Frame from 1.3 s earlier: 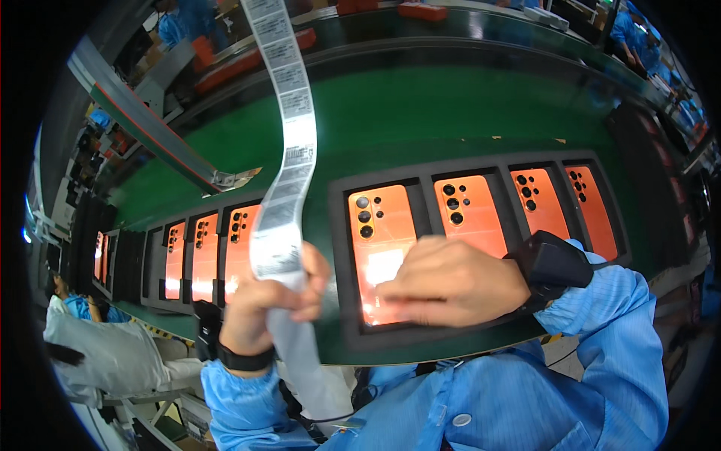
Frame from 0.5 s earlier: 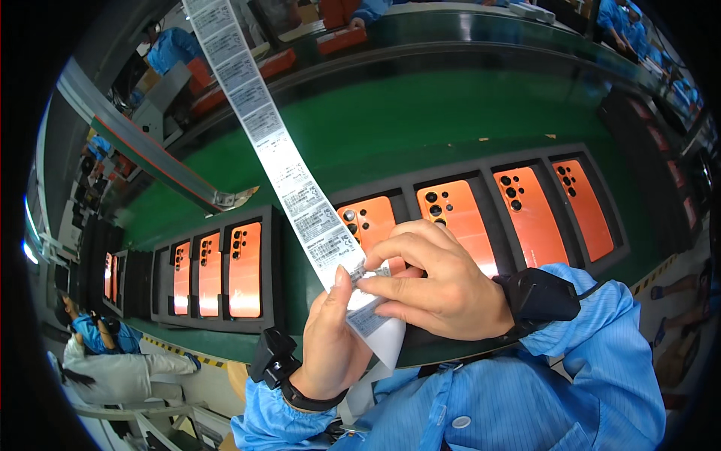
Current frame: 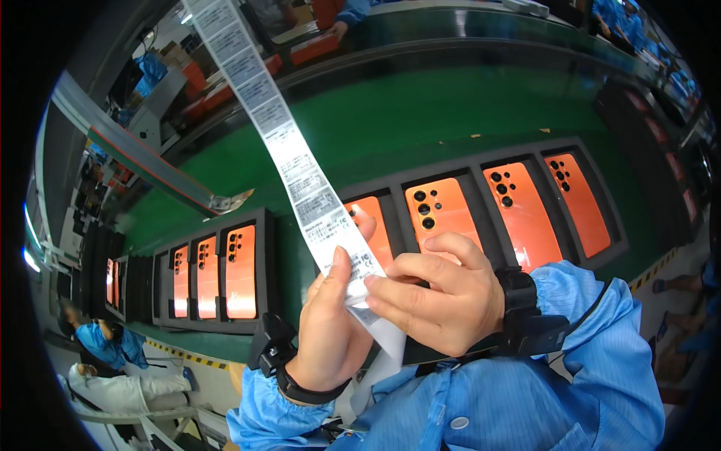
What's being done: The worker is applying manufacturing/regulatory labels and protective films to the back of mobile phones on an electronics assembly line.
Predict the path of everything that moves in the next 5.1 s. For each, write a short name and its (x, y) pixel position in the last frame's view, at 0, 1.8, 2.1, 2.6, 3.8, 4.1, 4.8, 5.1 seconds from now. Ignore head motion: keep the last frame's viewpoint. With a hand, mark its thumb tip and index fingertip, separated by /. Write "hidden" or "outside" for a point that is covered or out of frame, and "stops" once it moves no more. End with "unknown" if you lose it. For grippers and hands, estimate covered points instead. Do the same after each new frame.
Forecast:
long strip of printed labels: (310, 197) (352, 189) (437, 136) (385, 123) (380, 124) (376, 119) (343, 135) (367, 137)
small printed label: (367, 309) (545, 175) (526, 221) (451, 253) (447, 253) (445, 246) (457, 250) (457, 250)
small printed label: hidden hidden hidden hidden hidden hidden (352, 159) (402, 217)
clear protective film: (444, 220) (445, 229) (446, 236) (431, 206) (433, 204) (424, 190) (446, 236) hidden
left hand: (334, 250)/(368, 228) (434, 305)/(440, 294) (434, 227)/(440, 214) (408, 167)/(407, 162) (408, 167)/(405, 163) (407, 167)/(406, 158) (376, 159)/(382, 170) (424, 250)/(438, 204)
right hand: (395, 307)/(387, 292) (554, 167)/(546, 161) (526, 209)/(519, 209) (452, 248)/(460, 244) (450, 255)/(459, 245) (435, 256)/(424, 214) (460, 259)/(423, 197) (454, 229)/(444, 183)

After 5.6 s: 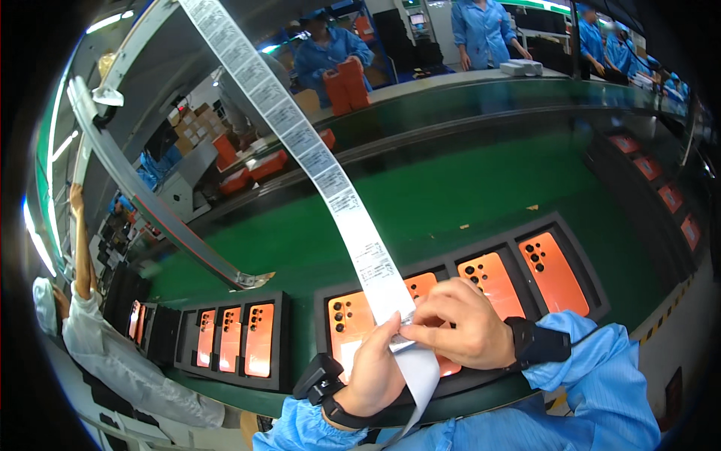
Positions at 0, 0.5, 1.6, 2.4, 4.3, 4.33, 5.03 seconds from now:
long strip of printed labels: (349, 214) (352, 186) (398, 204) (384, 195) (416, 208) stops
small printed label: (403, 336) (430, 322) (538, 271) (539, 268) (492, 318) stops
clear protective film: (493, 284) (493, 284) (500, 307) (502, 300) (476, 271) stops
left hand: (396, 312)/(421, 295) (417, 295)/(441, 277) (486, 366)/(498, 353) (501, 352)/(503, 344) (450, 242)/(450, 243) stops
right hand: (423, 338)/(409, 329) (449, 330)/(437, 321) (551, 267)/(555, 258) (548, 260)/(551, 259) (491, 310)/(499, 303) (491, 310)/(499, 303) (494, 320)/(499, 306)

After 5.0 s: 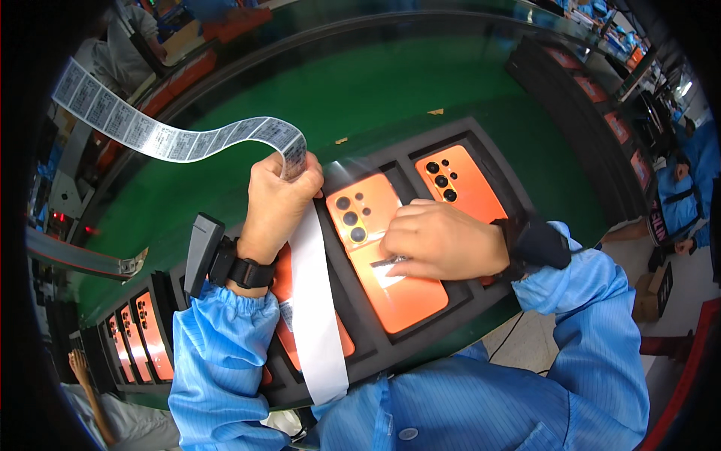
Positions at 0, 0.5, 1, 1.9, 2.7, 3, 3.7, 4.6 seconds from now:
long strip of printed labels: (259, 129) (260, 128) (226, 114) (265, 31) (337, 119) (312, 133) (315, 92) (352, 29)
small printed label: hidden hidden (299, 158) (347, 228) (554, 145) (555, 176) (545, 155) (528, 155)
clear protective film: (363, 203) (364, 199) (381, 238) stops
left hand: (317, 166)/(318, 170) (320, 165)/(320, 171) (314, 191)/(342, 155) (325, 189)/(369, 169) (449, 219)/(437, 217) (487, 271)/(482, 271) (493, 258)/(489, 256) (486, 255)/(484, 251)
right hand: (394, 275)/(398, 254) (391, 258)/(352, 195) (396, 206)/(375, 146) (382, 230)/(373, 217) (566, 158)/(572, 127) (566, 172)/(569, 162) (555, 158)/(555, 155) (535, 154)/(533, 152)

